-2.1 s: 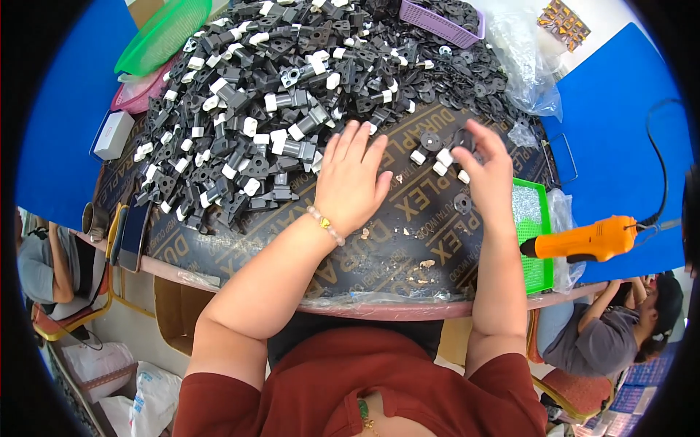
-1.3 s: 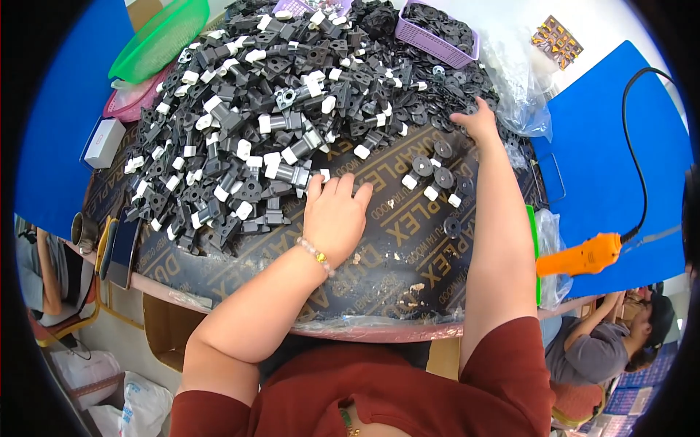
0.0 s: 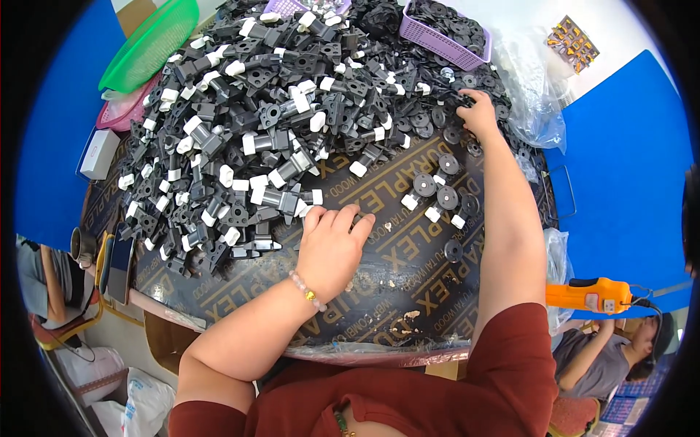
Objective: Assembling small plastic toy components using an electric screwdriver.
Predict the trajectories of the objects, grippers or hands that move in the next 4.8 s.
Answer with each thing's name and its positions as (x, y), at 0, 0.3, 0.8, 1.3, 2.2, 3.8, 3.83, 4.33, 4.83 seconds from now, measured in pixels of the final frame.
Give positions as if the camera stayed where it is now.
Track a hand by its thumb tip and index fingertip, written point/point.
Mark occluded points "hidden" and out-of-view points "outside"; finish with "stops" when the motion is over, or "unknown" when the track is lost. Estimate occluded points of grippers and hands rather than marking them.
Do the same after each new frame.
black plastic bracket with white cap: hidden (363, 222) (352, 180) (360, 189) (340, 211) (360, 210) (359, 210) (364, 216) (377, 223)
handful of black discs: (467, 101) (484, 92) (381, 278) (388, 308) stops
left hand: (351, 239)/(369, 217) (360, 229)/(370, 203) (354, 197)/(354, 168) (362, 202)/(362, 173) (352, 209)/(356, 182) (363, 213)/(367, 187) (363, 213)/(367, 187) (366, 217)/(371, 192) (374, 222)/(383, 199)
right hand: (460, 110)/(459, 92) (476, 106)/(477, 81) (398, 303)/(375, 283) (409, 337)/(405, 273) (540, 253)/(544, 240) (452, 301)/(453, 291) (453, 302)/(454, 291) (461, 290)/(461, 286) (453, 272)/(454, 272)

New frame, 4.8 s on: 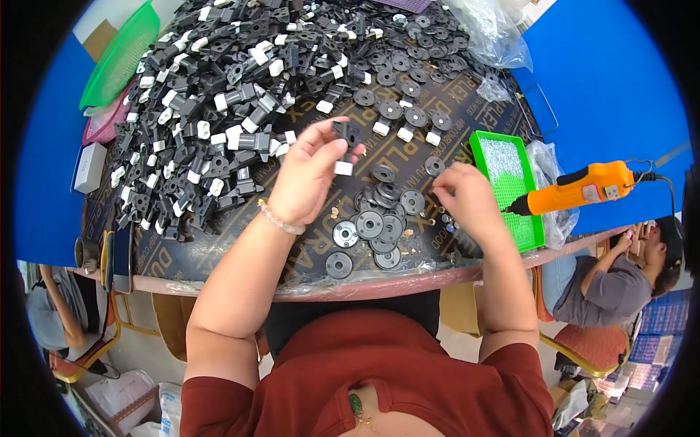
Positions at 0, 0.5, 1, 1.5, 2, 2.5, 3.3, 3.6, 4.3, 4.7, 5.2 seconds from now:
black plastic bracket with white cap: (347, 144) (362, 149) (361, 154) (359, 157) (353, 157) (352, 154) (352, 155) (358, 164) (367, 140) (361, 123) (359, 128)
black plastic disc: (434, 166) (434, 166) (434, 166) (434, 166) hidden hidden (398, 142) (358, 149) (364, 123) (354, 111) (356, 117)
black plastic bracket with white cap: (331, 98) (331, 98) (331, 98) (331, 98) (331, 98) (331, 98) (331, 98) (331, 98) (331, 98) (331, 98) (329, 116)
left hand: (343, 142)/(349, 123) (352, 146)/(360, 127) (353, 149)/(363, 130) (355, 149)/(358, 140) (352, 150)/(351, 136) (349, 147)/(349, 134) (337, 141)/(346, 134) (345, 148)/(353, 139) (333, 137)/(337, 129) (324, 130)/(325, 123) (323, 130)/(322, 121)
right hand: (440, 191)/(442, 191) (445, 199)/(447, 193) (375, 139)/(375, 139) (435, 145)/(434, 139) (426, 172)/(423, 156) (423, 153)/(422, 148) (400, 161)/(404, 138) (367, 171)/(365, 142) (375, 143)/(369, 107) (362, 122)/(349, 94) (335, 98)/(331, 93)

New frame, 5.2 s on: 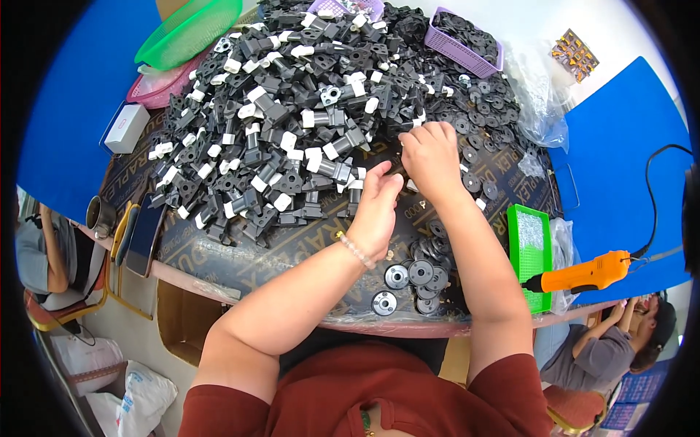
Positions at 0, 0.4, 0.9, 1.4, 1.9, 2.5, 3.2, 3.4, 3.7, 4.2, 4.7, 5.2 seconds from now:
black plastic bracket with white cap: (402, 163) (399, 178) (402, 192) (403, 186) (418, 199) (412, 204) (393, 181) (393, 179) (394, 179) (408, 186) (418, 203) (422, 208)
black plastic disc: hidden hidden hidden hidden hidden hidden hidden hidden hidden (444, 142) (455, 191) (441, 194)
left hand: (398, 176)/(391, 165) (395, 171)/(399, 162) (416, 192)/(402, 175) (402, 182)/(399, 163) (418, 205)/(418, 180) (417, 200)/(415, 188) (398, 177)/(391, 163) (395, 174)/(389, 161) (396, 174)/(390, 162) (410, 178)/(408, 167) (422, 197)/(422, 184) (414, 192)/(426, 185)
right hand: (409, 146)/(406, 141) (445, 211)/(446, 196) (481, 253)/(482, 251) (480, 243)/(480, 243) (441, 193)/(440, 193) (436, 151)/(442, 137) (403, 122)/(405, 124) (432, 136)/(434, 131) (439, 163)/(441, 150) (455, 146)/(452, 144) (449, 199)/(454, 195) (440, 209)/(446, 182)

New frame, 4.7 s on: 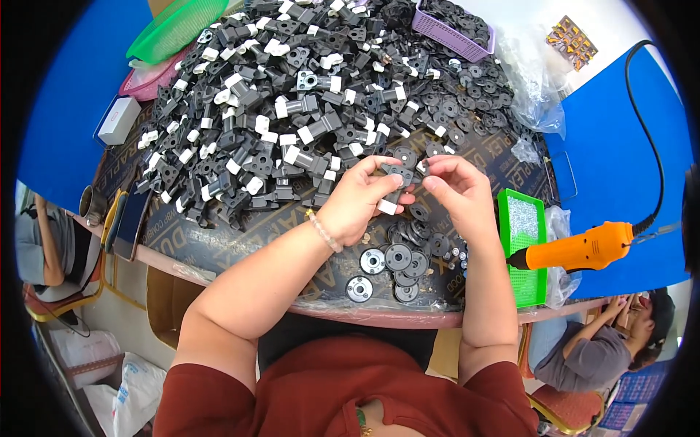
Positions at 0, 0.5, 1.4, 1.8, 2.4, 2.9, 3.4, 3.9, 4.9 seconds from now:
black plastic bracket with white cap: (403, 169) (403, 169) (403, 169) (403, 169) (403, 169) (410, 159) stops
black plastic bracket with white cap: (394, 184) (397, 189) (404, 199) (436, 184) (431, 183) stops
black plastic disc: (433, 170) (418, 175) (410, 185) (444, 173) (439, 174) stops
black plastic bracket with white cap: hidden hidden hidden hidden hidden hidden (403, 103) (388, 169) (399, 187)
left hand: (399, 178)/(401, 165) (391, 173)/(405, 167) (394, 177)/(407, 170) (390, 170)/(391, 150) (370, 153)/(373, 135) (362, 144)/(364, 125) (377, 155)/(371, 130) (376, 152)/(384, 143) (393, 175)/(404, 169)
right hand: (427, 179)/(433, 175) (418, 190)/(426, 162) (402, 206)/(425, 175) (441, 188)/(453, 162) (432, 186)/(442, 163) (406, 167)/(409, 140) (405, 115)/(403, 101) (437, 216)/(429, 199) (455, 202)/(453, 198)

